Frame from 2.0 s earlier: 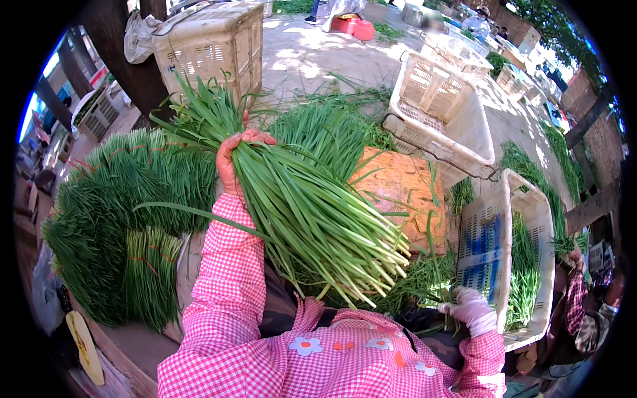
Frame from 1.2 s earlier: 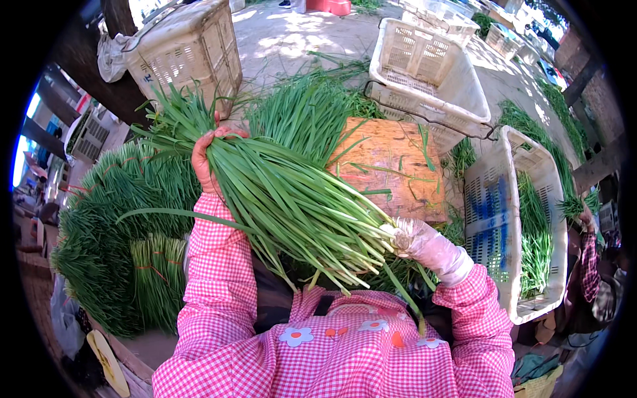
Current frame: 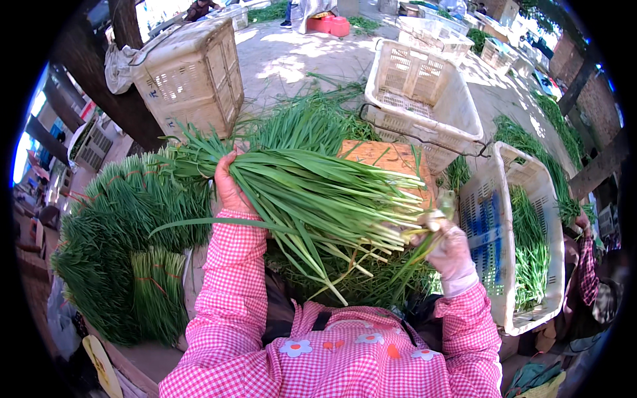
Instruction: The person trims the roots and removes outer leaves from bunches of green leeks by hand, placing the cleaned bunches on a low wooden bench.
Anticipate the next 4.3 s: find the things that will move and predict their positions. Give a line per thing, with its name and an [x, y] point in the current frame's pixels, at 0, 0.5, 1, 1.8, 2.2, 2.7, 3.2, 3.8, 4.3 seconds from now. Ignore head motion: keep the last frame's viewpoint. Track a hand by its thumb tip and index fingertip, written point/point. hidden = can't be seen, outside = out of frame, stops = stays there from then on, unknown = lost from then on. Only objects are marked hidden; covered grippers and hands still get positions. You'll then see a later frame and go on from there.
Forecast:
bunch of green leeks: [299, 191] [302, 199] [291, 191] [288, 179] [302, 188] [302, 183] [302, 196] [294, 204] [308, 215]
left hand: [233, 152]/[239, 143] [244, 151]/[251, 151] [227, 155]/[236, 146] [220, 156]/[233, 150] [232, 157]/[245, 150] [232, 156]/[245, 151] [238, 155]/[254, 152] [225, 157]/[236, 140] [247, 163]/[265, 136]
right hand: [446, 213]/[439, 220] [391, 231]/[384, 211] [451, 204]/[444, 209] [424, 229]/[420, 237] [364, 240]/[358, 237] [458, 210]/[445, 202] [369, 229]/[366, 212] [425, 272]/[434, 242] [421, 211]/[413, 207]

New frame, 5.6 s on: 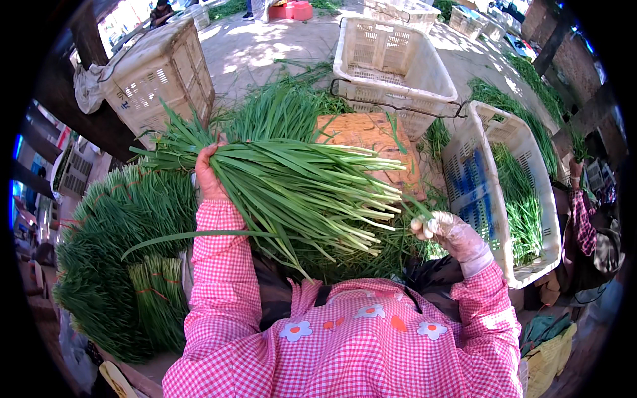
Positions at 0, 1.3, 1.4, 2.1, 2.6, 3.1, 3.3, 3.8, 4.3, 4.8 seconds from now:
bunch of green leeks: [281, 184] [278, 186] [281, 185] [281, 173] [272, 171] [273, 167] [275, 170] [281, 167] [278, 172] [292, 181]
left hand: [217, 144]/[226, 132] [214, 147]/[222, 134] [217, 146]/[225, 134] [209, 150]/[222, 140] [202, 151]/[215, 140] [199, 153]/[213, 142] [203, 151]/[220, 140] [212, 151]/[226, 140] [210, 152]/[222, 142] [226, 148]/[239, 137]
right hand: [430, 228]/[423, 232] [377, 237]/[370, 219] [371, 228]/[362, 213] [358, 214]/[365, 201] [371, 266]/[373, 267] [318, 257]/[311, 261] [354, 263]/[356, 267] [342, 199]/[347, 197] [407, 220]/[415, 192] [385, 148]/[387, 147]

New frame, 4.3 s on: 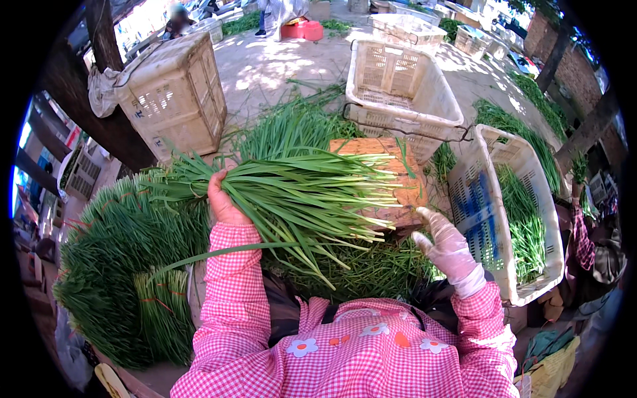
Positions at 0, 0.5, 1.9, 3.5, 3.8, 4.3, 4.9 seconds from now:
bunch of green leeks: [291, 194] [303, 203] [290, 201] [297, 208] [294, 205] [290, 199] [283, 190]
left hand: [225, 171]/[237, 162] [241, 168]/[254, 159] [225, 173]/[238, 166] [238, 168]/[250, 162] [235, 170]/[249, 161] [226, 169]/[237, 162] [214, 174]/[229, 166]
right hand: [413, 242]/[421, 215] [394, 174]/[396, 172] [419, 273]/[420, 267] [376, 239]/[366, 228] [355, 249]/[352, 242] [414, 268]/[412, 258] [400, 230]/[399, 228]

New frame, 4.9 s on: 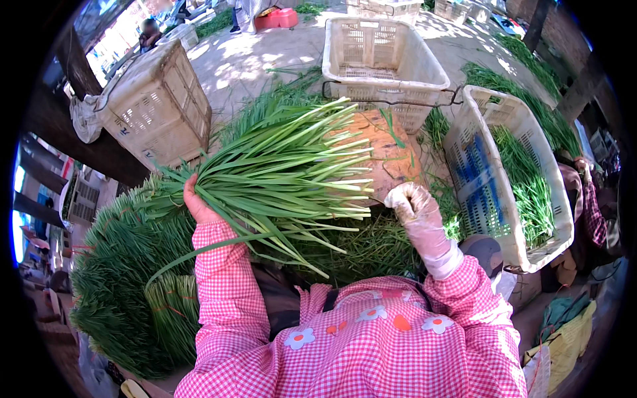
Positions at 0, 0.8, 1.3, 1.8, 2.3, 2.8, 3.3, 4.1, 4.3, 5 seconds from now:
bunch of green leeks: [267, 179] [270, 166] [282, 167] [285, 168] [286, 174] [288, 181] [282, 171] [280, 182] [283, 184] [290, 186]
left hand: [195, 175]/[209, 164] [202, 171]/[217, 159] [212, 169]/[226, 157] [210, 170]/[226, 159] [212, 170]/[226, 162] [216, 170]/[231, 163] [208, 171]/[221, 162] [210, 169]/[219, 157] [213, 168]/[222, 156] [222, 167]/[237, 159]
right hand: [392, 203]/[391, 202] [434, 162]/[430, 159] [357, 204]/[364, 193] [419, 184]/[422, 164] [414, 164]/[411, 166] [377, 213]/[365, 201] [436, 177]/[428, 183] [392, 178]/[397, 168] [362, 192]/[365, 181] [441, 166]/[445, 164]

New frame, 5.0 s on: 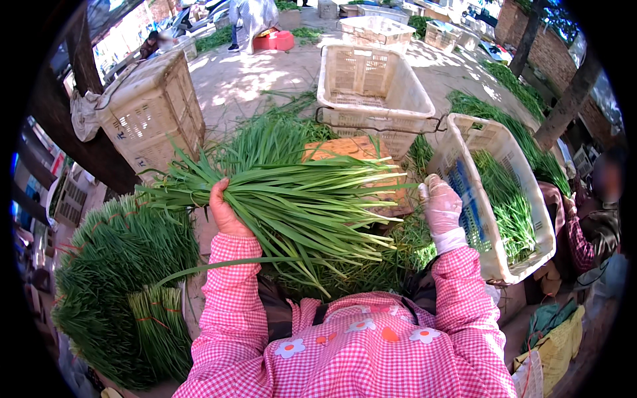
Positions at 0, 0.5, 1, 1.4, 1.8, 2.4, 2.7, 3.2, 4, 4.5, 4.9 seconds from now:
bunch of green leeks: [289, 202] [290, 207] [271, 221] [264, 231] [255, 225] [260, 205] [256, 188] [266, 206] [275, 183] [271, 173] [270, 173]
left hand: [225, 179]/[240, 173] [219, 178]/[229, 167] [192, 194]/[200, 165] [183, 205]/[193, 162] [178, 197]/[187, 163] [190, 188]/[204, 177] [191, 189]/[204, 181] [201, 185]/[216, 175] [212, 184]/[226, 176] [208, 188]/[219, 179] [203, 187]/[216, 178]
right hand: [427, 188]/[431, 187] [387, 201]/[379, 186] [420, 194]/[410, 193] [384, 230]/[375, 213] [460, 226]/[450, 228] [366, 210]/[360, 207] [407, 187]/[402, 184] [382, 189]/[376, 186] [362, 154]/[358, 154] [376, 187]/[373, 179] [349, 180]/[358, 165]

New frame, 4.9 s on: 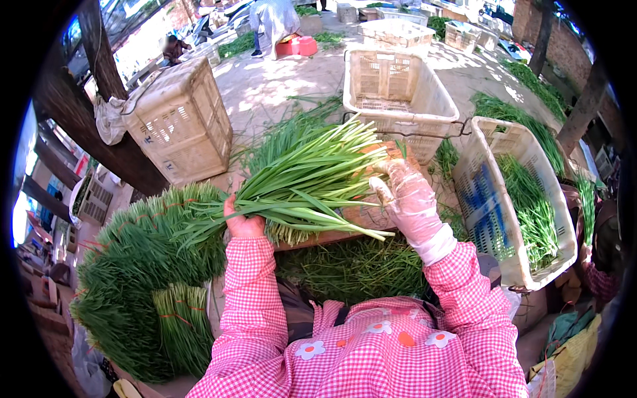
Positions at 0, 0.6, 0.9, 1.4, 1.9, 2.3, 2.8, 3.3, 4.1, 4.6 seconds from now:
bunch of green leeks: [297, 179] [297, 186] [294, 189] [307, 193] [299, 192] [306, 178] [279, 162] [276, 164] [287, 162] [298, 169]
left hand: [231, 193]/[243, 183] [233, 193]/[244, 183] [231, 194]/[243, 182] [236, 191]/[247, 182] [235, 192]/[245, 185] [238, 194]/[250, 185] [217, 194]/[227, 182] [219, 197]/[228, 185] [223, 196]/[233, 185] [232, 194]/[244, 181]
right hand: [373, 186]/[382, 171] [394, 168]/[387, 164] [455, 185]/[458, 169] [404, 192]/[400, 187] [371, 239]/[401, 178] [386, 150]/[392, 125] [333, 220]/[334, 213] [403, 176]/[401, 166] [350, 176]/[350, 178] [464, 176]/[462, 178]

